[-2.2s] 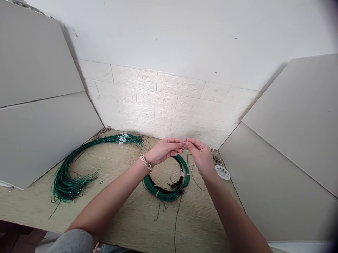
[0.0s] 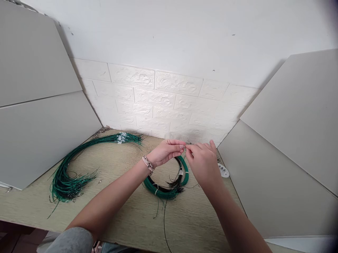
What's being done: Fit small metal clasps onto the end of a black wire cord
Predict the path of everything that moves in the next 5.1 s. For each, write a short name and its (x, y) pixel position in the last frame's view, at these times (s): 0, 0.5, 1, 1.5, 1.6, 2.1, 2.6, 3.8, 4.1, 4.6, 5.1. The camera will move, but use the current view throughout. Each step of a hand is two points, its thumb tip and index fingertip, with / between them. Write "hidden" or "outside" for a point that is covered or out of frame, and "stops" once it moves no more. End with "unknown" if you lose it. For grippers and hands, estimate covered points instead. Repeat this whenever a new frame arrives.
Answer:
black wire cord: (166, 202) (166, 202) (165, 202) (165, 202) (164, 202) (164, 202) (164, 202) (172, 202) (174, 202) (174, 202) (170, 201)
right hand: (188, 149)/(185, 153) (188, 149)/(186, 154) (188, 148)/(187, 154) (188, 148)/(185, 152) (188, 148)/(185, 152) (189, 149)/(186, 156) (189, 150)/(187, 157) (190, 152)/(184, 146) (187, 151)/(184, 140) (185, 150)/(183, 145) (180, 147)/(179, 151)

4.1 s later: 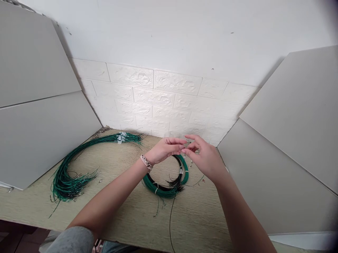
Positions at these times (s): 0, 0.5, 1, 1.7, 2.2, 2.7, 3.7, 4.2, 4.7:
black wire cord: (174, 200) (174, 200) (170, 200) (167, 200) (173, 199) (176, 198) (186, 198) (183, 197) (182, 195)
left hand: (183, 148)/(187, 143) (183, 148)/(183, 147) (182, 144)/(181, 146) (177, 137)/(176, 139) (171, 134)/(171, 135) (169, 142)/(169, 139) (177, 137)/(173, 138) (175, 139)/(172, 138) (173, 136)/(171, 136)
right hand: (186, 150)/(183, 139) (185, 149)/(182, 144) (180, 146)/(179, 150) (173, 152)/(174, 158) (183, 139)/(180, 143) (182, 140)/(179, 145) (184, 139)/(180, 142) (184, 139)/(180, 142) (183, 139)/(178, 139)

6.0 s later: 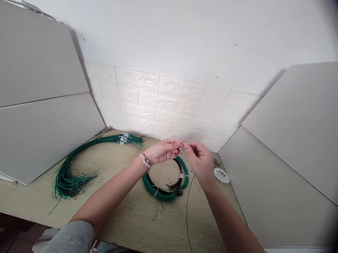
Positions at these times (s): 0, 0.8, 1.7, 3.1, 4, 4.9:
right hand: (187, 147)/(184, 147) (187, 149)/(185, 151) (188, 150)/(186, 152) (194, 148)/(191, 143) (188, 147)/(186, 148) (188, 147)/(185, 146)

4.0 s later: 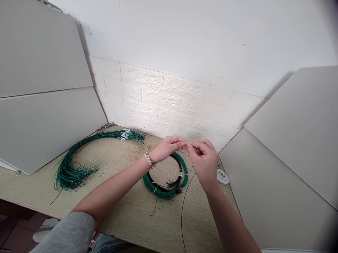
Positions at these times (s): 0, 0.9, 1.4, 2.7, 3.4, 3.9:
black wire cord: (185, 195) (186, 195) (179, 196) (166, 183) (154, 182) (134, 179)
small metal clasp: (186, 144) (186, 143) hidden hidden (161, 137) (156, 138)
left hand: (187, 145)/(187, 147) (187, 144)/(187, 146) (187, 144)/(185, 146) (176, 130)/(172, 135) (154, 113)/(152, 116) (151, 112)/(153, 113)
right hand: (190, 145)/(187, 146) (189, 145)/(186, 144) (190, 144)/(188, 147) (178, 149)/(178, 151) (167, 166)/(166, 167) (145, 178)/(146, 160)

